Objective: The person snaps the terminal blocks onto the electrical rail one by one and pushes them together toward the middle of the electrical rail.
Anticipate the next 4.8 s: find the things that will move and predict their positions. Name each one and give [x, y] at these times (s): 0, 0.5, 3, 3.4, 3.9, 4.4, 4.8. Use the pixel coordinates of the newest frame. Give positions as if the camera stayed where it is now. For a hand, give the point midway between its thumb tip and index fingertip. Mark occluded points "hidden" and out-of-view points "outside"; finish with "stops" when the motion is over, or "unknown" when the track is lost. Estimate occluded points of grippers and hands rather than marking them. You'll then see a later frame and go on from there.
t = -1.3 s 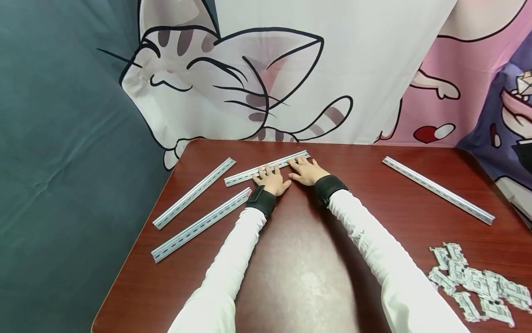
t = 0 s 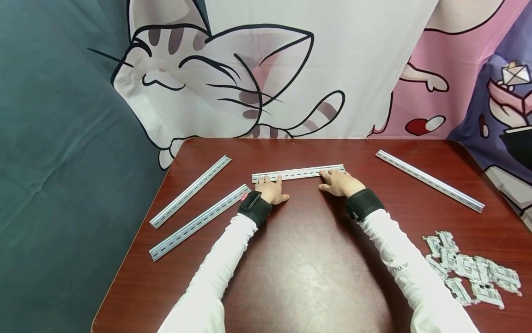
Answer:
slotted metal rail: [298, 173] [308, 183] [317, 211] [316, 212] stops
gray terminal block: [436, 267] [436, 267] [413, 267] [375, 234] [315, 211] [279, 209] [272, 210]
left hand: [278, 185] [285, 195] [263, 211] [264, 211] [262, 213] stops
right hand: [313, 179] [323, 189] [403, 264] [364, 233] [305, 207] [274, 204] [269, 210]

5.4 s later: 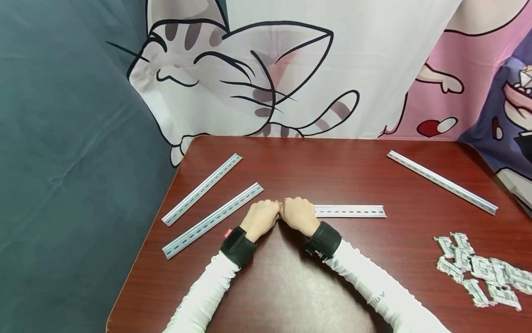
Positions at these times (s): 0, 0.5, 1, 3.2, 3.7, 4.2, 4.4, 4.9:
gray terminal block: [463, 260] [463, 260] [463, 260] hidden [420, 225] [356, 203] [334, 203] [304, 207]
right hand: [280, 210] [278, 209] [306, 208] unknown

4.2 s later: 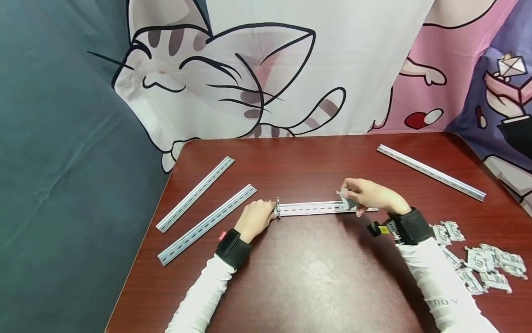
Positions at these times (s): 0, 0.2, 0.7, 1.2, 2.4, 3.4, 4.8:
gray terminal block: [347, 199] [325, 200] [296, 206] [291, 207] stops
right hand: [336, 197] [318, 200] [292, 210] [287, 212] [284, 210] [397, 206] unknown

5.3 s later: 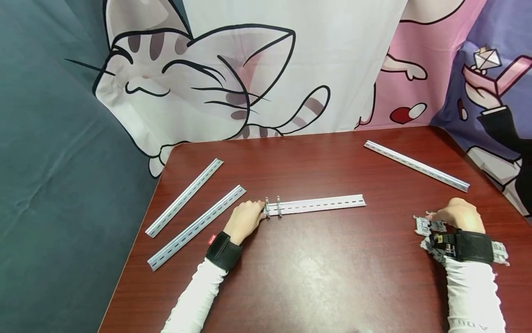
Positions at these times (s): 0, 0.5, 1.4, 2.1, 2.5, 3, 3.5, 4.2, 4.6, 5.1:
gray terminal block: hidden hidden [379, 202] [347, 200] stops

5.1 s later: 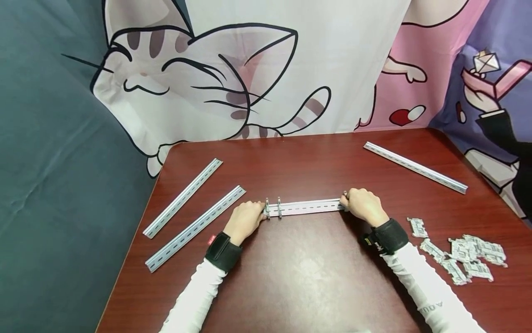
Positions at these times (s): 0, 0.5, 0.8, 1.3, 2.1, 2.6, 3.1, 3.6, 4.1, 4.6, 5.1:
gray terminal block: [345, 201] [345, 200] [344, 200] [339, 201] [330, 201] [323, 202] [318, 202] [315, 203] stops
right hand: [343, 203] [345, 206] [344, 205] [337, 207] [329, 207] [323, 208] [317, 208] [314, 209] [301, 207] [274, 211] [277, 211]

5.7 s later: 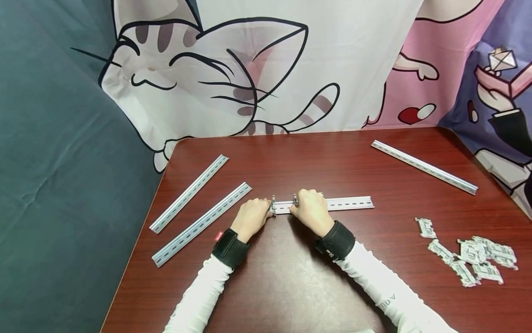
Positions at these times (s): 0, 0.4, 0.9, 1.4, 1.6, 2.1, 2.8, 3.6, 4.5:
gray terminal block: [295, 203] [298, 203] [303, 202] [308, 201] [310, 201] [313, 200] [316, 200] [319, 200] hidden
right hand: [292, 208] [294, 208] [300, 208] [306, 207] [307, 207] [310, 207] [314, 206] [316, 206] [286, 207]

